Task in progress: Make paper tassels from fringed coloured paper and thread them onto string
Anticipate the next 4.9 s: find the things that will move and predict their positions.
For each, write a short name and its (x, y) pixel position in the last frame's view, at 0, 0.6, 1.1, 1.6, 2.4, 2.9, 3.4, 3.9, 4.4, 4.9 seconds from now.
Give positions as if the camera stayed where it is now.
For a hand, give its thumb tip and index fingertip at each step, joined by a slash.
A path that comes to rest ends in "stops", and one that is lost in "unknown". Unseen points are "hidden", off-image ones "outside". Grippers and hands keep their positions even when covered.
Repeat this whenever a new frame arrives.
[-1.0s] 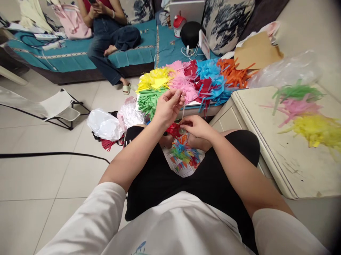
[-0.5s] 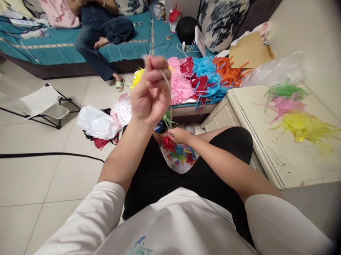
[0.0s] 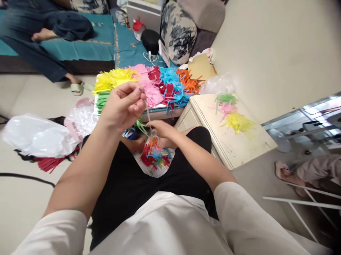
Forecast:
white string: (149, 117) (153, 123) (159, 126) (160, 122) (155, 119) (162, 109) (163, 123) (159, 108) (160, 118) (159, 114)
pink paper tassel: (226, 109) (226, 109) (235, 107) (199, 114) (149, 123) (150, 125) (152, 129) (152, 131) (152, 125) (151, 127)
left hand: (148, 88)/(140, 90) (158, 101)/(155, 101) (166, 112)/(161, 110) (164, 106)/(158, 109) (158, 106)/(153, 108) (158, 106)/(153, 108) (160, 112)/(156, 113) stops
right hand: (153, 125)/(149, 122) (239, 114)/(232, 113) (242, 102)/(238, 101) unknown

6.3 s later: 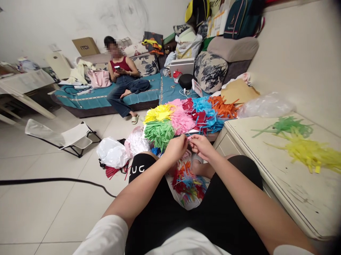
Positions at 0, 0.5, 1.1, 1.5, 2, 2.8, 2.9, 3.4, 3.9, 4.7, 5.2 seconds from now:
white string: (188, 140) (189, 137) (186, 136) (187, 138) (189, 136) (183, 136) (180, 138) (176, 146) (176, 150) (182, 152) (182, 151)
pink paper tassel: (185, 154) (185, 157) (183, 153) (184, 156) (185, 154) (177, 152) (174, 153) (173, 171) (182, 180) stops
yellow paper tassel: (308, 152) (308, 152) (308, 152) (308, 152) (308, 152) (308, 152) (308, 152) (308, 152) (308, 152) (313, 153) (326, 136)
left hand: (186, 141)/(186, 142) (186, 141)/(186, 141) (183, 136)/(182, 137) (184, 138)/(183, 138) (188, 141)/(188, 141) (175, 124)/(173, 130) (169, 123)/(167, 127) (171, 121)/(164, 126) (170, 126)/(165, 130) (181, 134)/(178, 133) (180, 131)/(177, 133)
right hand: (186, 139)/(190, 140) (185, 140)/(191, 142) (185, 137)/(188, 142) (186, 139)/(190, 144) (189, 138)/(189, 138) (186, 144)/(188, 141) (184, 149)/(184, 147) (175, 167)/(176, 167) (187, 151)/(184, 148) outside outside

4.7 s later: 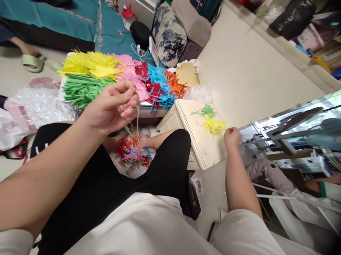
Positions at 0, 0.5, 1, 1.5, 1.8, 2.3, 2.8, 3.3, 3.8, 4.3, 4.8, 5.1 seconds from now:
white string: (138, 119) (137, 119) (139, 119) (135, 108) (137, 121) (151, 112) (146, 112) (145, 112) (145, 110) (143, 109) (144, 110) (145, 112)
yellow paper tassel: (215, 126) (222, 117) (219, 70) (129, 112) (127, 111) (140, 108) (146, 138) (140, 125) (144, 126) (142, 127) stops
left hand: (139, 94)/(134, 91) (136, 91)/(132, 93) (143, 96)/(140, 86) (139, 101)/(133, 101) (137, 100)/(131, 99) (135, 94)/(132, 100) (151, 117)/(142, 113) (149, 111)/(142, 115) (150, 111)/(142, 111) (143, 110)/(142, 111) (138, 110)/(140, 112) (137, 114)/(136, 113)
right hand: (229, 131)/(227, 130) (246, 107)/(242, 106) (227, 70)/(227, 71) (132, 96)/(140, 96) (129, 112)/(134, 109) (152, 98)/(153, 104) (146, 105)/(147, 106) (143, 107)/(143, 106) (144, 105)/(144, 105) (140, 104)/(143, 107) (138, 108)/(142, 108) (139, 113)/(143, 112)

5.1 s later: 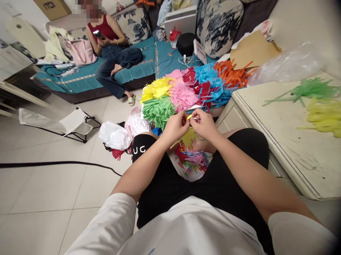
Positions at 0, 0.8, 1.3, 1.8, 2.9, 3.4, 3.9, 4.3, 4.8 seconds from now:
white string: (195, 119) (190, 117) (193, 122) (193, 119) (172, 123) (177, 124) (185, 126) (187, 129) (192, 113)
yellow paper tassel: (187, 136) (189, 133) (188, 134) (188, 134) (178, 149) (184, 162) stops
green paper tassel: (313, 89) (313, 89) (313, 89) (313, 89) (313, 89) (313, 89) (305, 92) (275, 69) (190, 123)
left hand: (188, 122)/(186, 122) (188, 117)/(183, 118) (191, 123)/(189, 122) (191, 118)/(195, 120) (163, 112)/(157, 106) (164, 104)/(163, 104) (186, 108)/(182, 108) (193, 111)/(186, 114) (194, 116)/(190, 117)
right hand: (190, 121)/(193, 119) (189, 117)/(191, 108) (190, 119)/(191, 119) (186, 118)/(194, 119) (181, 147)/(182, 148) (197, 120)/(193, 119) (301, 106)/(294, 103) (287, 44)/(288, 51) (190, 101)/(195, 105)

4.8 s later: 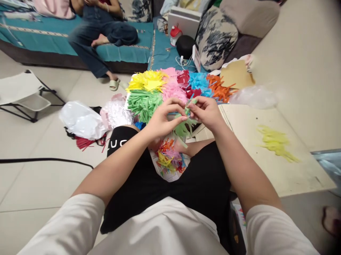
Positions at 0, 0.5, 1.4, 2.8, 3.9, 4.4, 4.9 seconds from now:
white string: (187, 115) (186, 130) (183, 123) (189, 132) (181, 123) stops
green paper tassel: (184, 125) (183, 139) (179, 135) (178, 123) (175, 141) (173, 141) (172, 140)
left hand: (189, 119)/(184, 118) (191, 133)/(183, 131) (189, 124)/(180, 122) (180, 113)/(172, 112) (178, 121)/(178, 122) (175, 122)/(176, 120) (175, 124)/(177, 122)
right hand: (189, 103)/(190, 108) (194, 106)/(192, 113) (182, 117)/(182, 117) (189, 115)/(188, 115) (175, 120)/(179, 119) (176, 120)/(181, 116) (175, 122)/(178, 120)

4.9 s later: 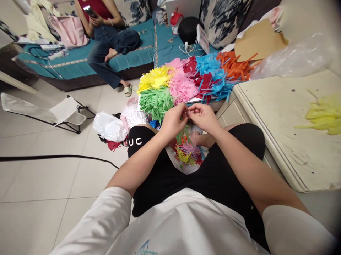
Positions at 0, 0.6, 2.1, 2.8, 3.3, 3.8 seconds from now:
white string: (188, 112) (191, 112) (152, 114) (185, 127) (196, 105) (186, 110)
green paper tassel: (182, 132) (185, 128) (173, 155) (187, 158) stops
left hand: (184, 116)/(186, 114) (187, 112)/(186, 110) (93, 71)/(78, 45) (147, 83)/(145, 81) (184, 108)/(182, 124) (156, 101)/(155, 105)
right hand: (183, 114)/(187, 112) (184, 109)/(191, 109) (175, 151)/(173, 150) (184, 108)/(189, 122) (259, 40)/(241, 80) (270, 57)/(266, 90)

